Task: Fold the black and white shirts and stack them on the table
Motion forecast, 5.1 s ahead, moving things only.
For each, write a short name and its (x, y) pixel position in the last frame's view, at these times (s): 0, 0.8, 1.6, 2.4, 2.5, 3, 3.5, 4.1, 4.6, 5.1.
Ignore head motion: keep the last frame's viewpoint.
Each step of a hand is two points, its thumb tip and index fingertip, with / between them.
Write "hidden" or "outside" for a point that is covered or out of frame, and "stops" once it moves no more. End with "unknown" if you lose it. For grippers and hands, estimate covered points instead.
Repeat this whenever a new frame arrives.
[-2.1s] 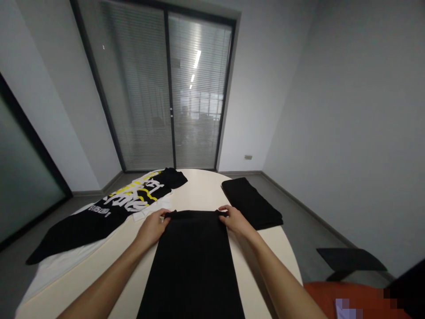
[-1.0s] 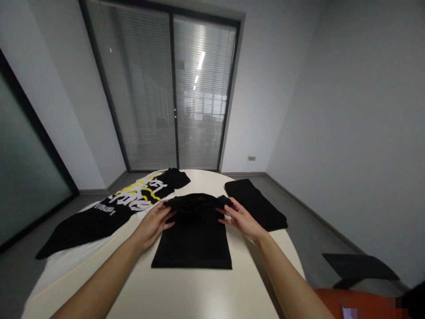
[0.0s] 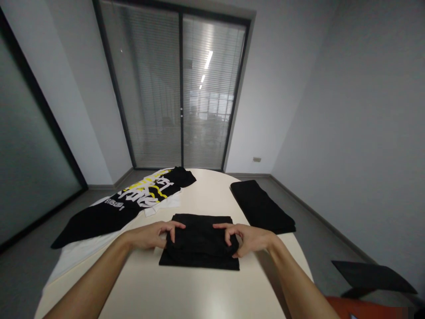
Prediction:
plain black shirt: (201, 240) (200, 241) (208, 242) (209, 252) (210, 251) (215, 247) (237, 221) (263, 199) stops
left hand: (168, 249)/(172, 245) (194, 252)/(200, 222) (203, 249)/(204, 231) (200, 244)/(201, 217) (201, 256)/(205, 224) (206, 249)/(206, 223) (203, 248)/(200, 222) unknown
right hand: (235, 259)/(232, 250) (201, 267)/(198, 222) (207, 230)/(206, 214) (214, 234)/(214, 213) (216, 226)/(223, 218) (219, 220)/(225, 222) (236, 200)/(240, 198) (261, 181)/(266, 181) (264, 182)/(268, 184) unknown

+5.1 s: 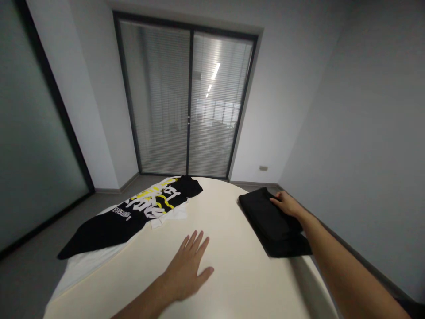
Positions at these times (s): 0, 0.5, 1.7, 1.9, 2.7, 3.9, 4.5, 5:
black shirt with yellow and white print: (137, 211) (137, 211) (133, 214) (134, 212) (146, 220) (162, 218) (164, 221) (169, 221)
white shirt: (85, 262) (85, 262) (85, 262) (85, 262) (85, 262) (85, 262) (90, 249) (167, 181)
white shirt: (170, 215) (170, 215) (184, 211) (189, 219) (187, 234) (194, 205) (210, 225) (212, 216)

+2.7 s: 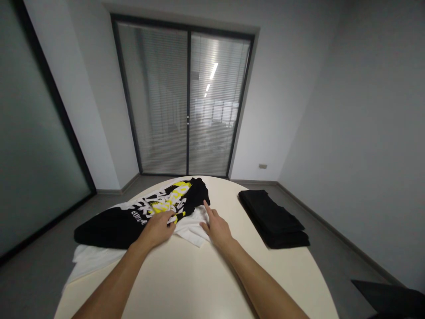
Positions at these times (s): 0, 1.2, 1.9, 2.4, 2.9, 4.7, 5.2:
black shirt with yellow and white print: (149, 215) (165, 213) (167, 216) (172, 216) (138, 233) (140, 171) (140, 202)
white shirt: (95, 258) (95, 258) (99, 243) (171, 176) (220, 210) (247, 243) (246, 242)
white shirt: (189, 228) (196, 201) (212, 219) (213, 211) hidden (157, 167) (169, 215)
left hand: (172, 222)/(177, 216) (177, 218)/(174, 206) (163, 204)/(164, 203) (174, 152)/(176, 149) (198, 202)/(196, 182) (138, 155)/(134, 151) (150, 201)/(149, 188)
right hand: (203, 223)/(205, 202) (196, 200)/(197, 187) (181, 223)/(191, 206) (180, 218)/(196, 197) (255, 183)/(251, 178) (233, 202)/(231, 193) (232, 203)/(230, 195)

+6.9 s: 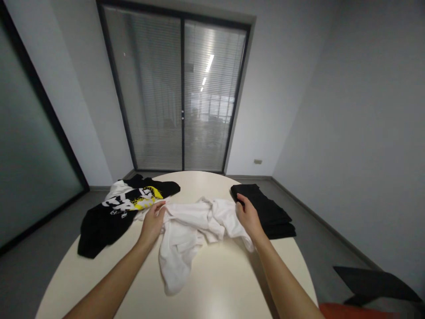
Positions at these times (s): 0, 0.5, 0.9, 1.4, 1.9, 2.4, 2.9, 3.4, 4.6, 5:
white shirt: (196, 228) (194, 230) (196, 244) (193, 243) (188, 246) (196, 252) (187, 252) (189, 244) (183, 236) (186, 233)
right hand: (236, 201)/(234, 196) (224, 213)/(223, 213) (227, 203)/(219, 209) (224, 204)/(222, 193) (217, 215)/(229, 190) (214, 224)/(210, 199) (209, 254)/(202, 231) (217, 215)/(216, 215) (222, 216)/(218, 204) (228, 212)/(230, 214)

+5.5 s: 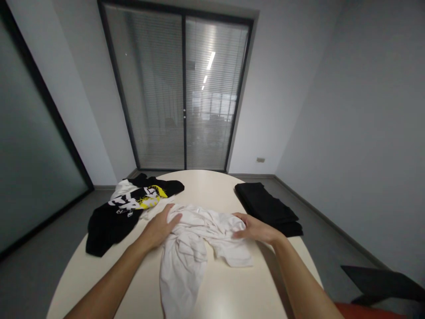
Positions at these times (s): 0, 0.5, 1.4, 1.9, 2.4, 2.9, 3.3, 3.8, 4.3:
white shirt: (196, 239) (216, 257) (210, 248) (207, 251) (211, 243) (210, 237) (209, 225) stops
left hand: (180, 215)/(177, 206) (183, 222)/(183, 215) (171, 207)/(168, 194) (173, 221)/(165, 210) (170, 209)/(168, 199) (163, 209)/(167, 198) (172, 222)/(182, 207) (169, 212)/(177, 211) (169, 220)/(179, 210)
right hand: (234, 238)/(227, 223) (236, 226)/(229, 214) (244, 202)/(242, 202) (229, 227)/(231, 220) (234, 212)/(236, 196) (234, 213)/(230, 212) (225, 221)/(226, 205) (216, 218)/(215, 217) (221, 222)/(227, 223)

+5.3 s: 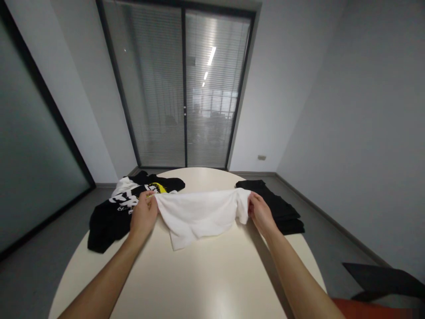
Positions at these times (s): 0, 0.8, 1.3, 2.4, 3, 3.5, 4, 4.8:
white shirt: (201, 213) (200, 211) (203, 210) (204, 210) (204, 211) (204, 211) (204, 199) (206, 217)
left hand: (155, 197)/(155, 192) (170, 199)/(165, 187) (185, 222)/(187, 200) (163, 195)/(162, 198) (171, 211)/(165, 216) (176, 232)/(180, 227) (149, 188)/(145, 189) unknown

